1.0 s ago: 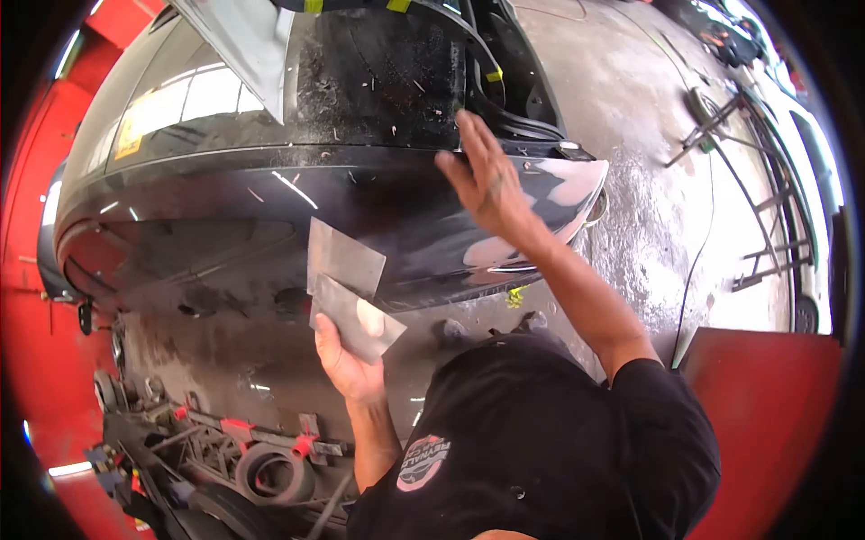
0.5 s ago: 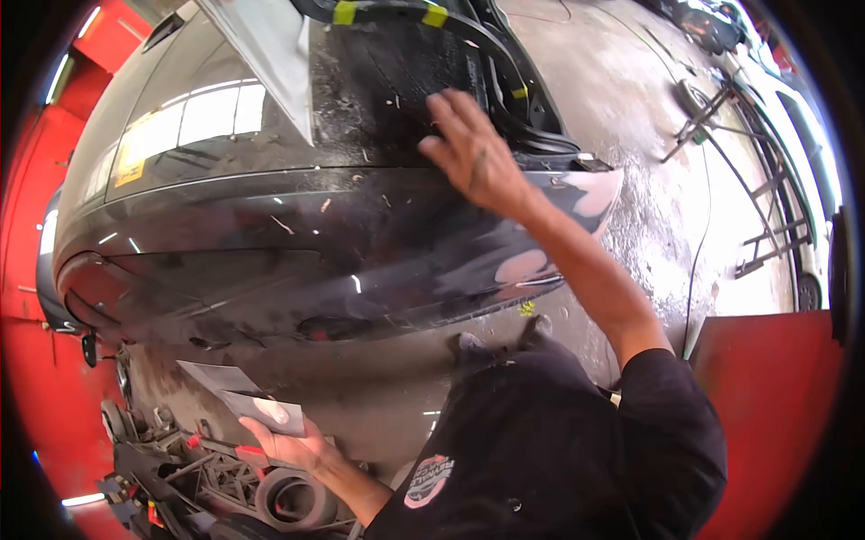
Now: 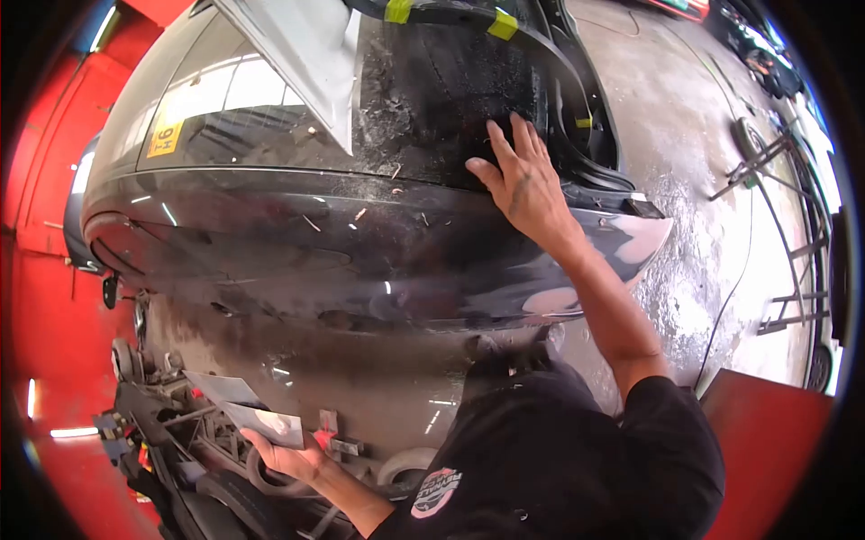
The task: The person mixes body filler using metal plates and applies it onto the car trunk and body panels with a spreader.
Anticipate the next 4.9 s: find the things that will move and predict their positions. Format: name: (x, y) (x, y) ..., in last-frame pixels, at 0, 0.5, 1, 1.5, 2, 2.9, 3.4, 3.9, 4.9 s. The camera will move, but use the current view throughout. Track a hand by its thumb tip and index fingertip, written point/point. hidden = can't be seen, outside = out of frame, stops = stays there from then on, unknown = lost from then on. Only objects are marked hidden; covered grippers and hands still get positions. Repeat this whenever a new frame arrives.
metal plate with a blob of body filler: (268, 427) (265, 418) (285, 403) (340, 351) (405, 361) (388, 355) (369, 353) (361, 355) (354, 359)
plain metal spreader plate: (223, 390) (221, 383) (248, 356) (313, 286) (404, 292) (429, 263) (441, 217) (442, 220) (368, 241)
left hand: (242, 435)/(241, 405) (243, 427)/(243, 396) (254, 407)/(260, 379) (300, 354)/(312, 329) (368, 355)/(386, 331) (350, 345)/(366, 325) (332, 346)/(347, 325) (326, 350)/(338, 331) (316, 357)/(329, 336)
right hand: (478, 165)/(494, 128) (374, 371)/(337, 336) (420, 236)/(409, 192) (407, 343)/(378, 266) (418, 308)/(414, 283) (432, 261)/(444, 242) (431, 198)/(434, 189) (437, 208)/(444, 195) (364, 224)/(371, 209)

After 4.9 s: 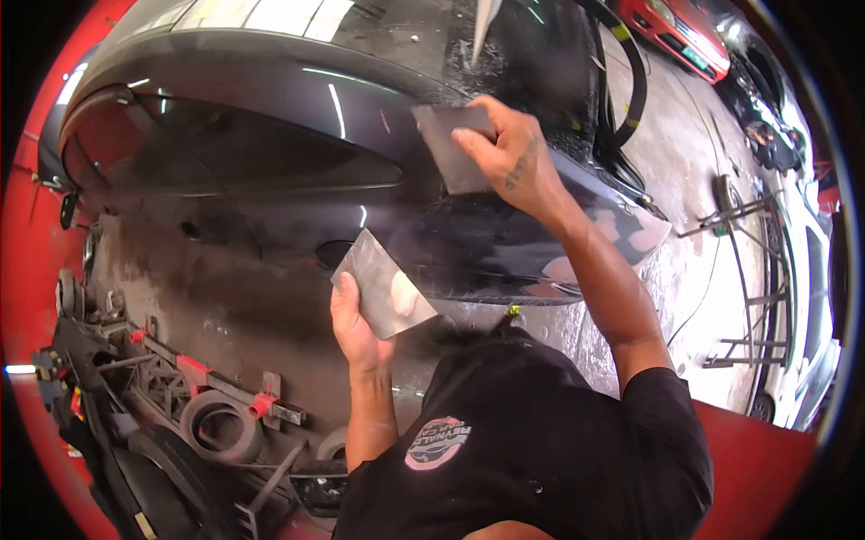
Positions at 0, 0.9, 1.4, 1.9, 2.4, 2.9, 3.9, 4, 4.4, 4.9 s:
metal plate with a blob of body filler: (384, 285) (367, 286) (450, 274) (622, 277) (618, 286) (634, 280) (605, 317) (633, 315) (629, 283) (653, 279)
plain metal spreader plate: (457, 148) (470, 236) (689, 276) (617, 308) (657, 316) (667, 306) (655, 304) (656, 300) (661, 305) (703, 310)
left hand: (339, 275)/(358, 254) (316, 286)/(332, 262) (422, 251)/(438, 228) (642, 250)/(623, 227) (628, 255)/(610, 241) (626, 268)/(626, 267) (600, 301)/(596, 279) (629, 302)/(626, 275) (622, 281)/(624, 270) (660, 267)/(646, 246)
right hand: (465, 129)/(468, 120) (481, 250)/(469, 224) (696, 279)/(694, 268) (627, 305)/(619, 299) (663, 318)/(658, 302) (663, 334)/(661, 321) (651, 337)/(654, 319) (653, 327)/(657, 308) (646, 348)/(660, 330) (694, 340)/(708, 322)

